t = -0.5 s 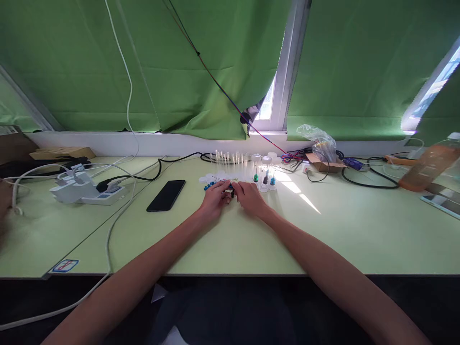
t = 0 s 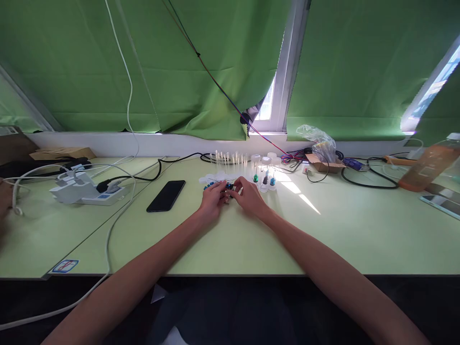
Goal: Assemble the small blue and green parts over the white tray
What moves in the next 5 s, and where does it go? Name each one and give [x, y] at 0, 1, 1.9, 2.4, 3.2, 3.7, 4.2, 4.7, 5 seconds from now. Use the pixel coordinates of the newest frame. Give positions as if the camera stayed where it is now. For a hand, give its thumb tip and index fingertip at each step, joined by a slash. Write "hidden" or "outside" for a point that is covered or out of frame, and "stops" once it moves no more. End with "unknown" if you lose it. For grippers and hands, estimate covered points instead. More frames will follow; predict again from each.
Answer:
thin pale stick: hidden hidden hidden [229, 186] [236, 182] [238, 184] [238, 185] [238, 184] [233, 184]
left hand: [229, 180]/[226, 186] [231, 181]/[229, 186] [233, 181]/[229, 187] [231, 180]/[229, 187] [241, 189]/[241, 186] [241, 193]/[243, 191] stops
right hand: [228, 190]/[234, 188] [232, 184]/[235, 195] [232, 190]/[237, 194] [230, 188]/[235, 193] [240, 182]/[236, 176] [241, 182]/[237, 181] [241, 182]/[240, 183] stops

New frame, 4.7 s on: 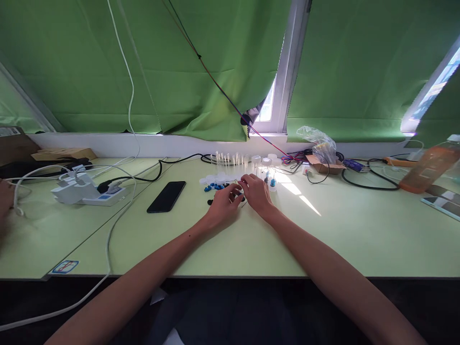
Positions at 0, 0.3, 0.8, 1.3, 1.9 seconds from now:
thin pale stick: [239, 185] [234, 185] [225, 184] [242, 155] [242, 164]
left hand: [244, 195]/[244, 192] [242, 196]/[243, 191] [234, 184]/[233, 183] [243, 150]/[244, 155] [245, 161]/[243, 162]

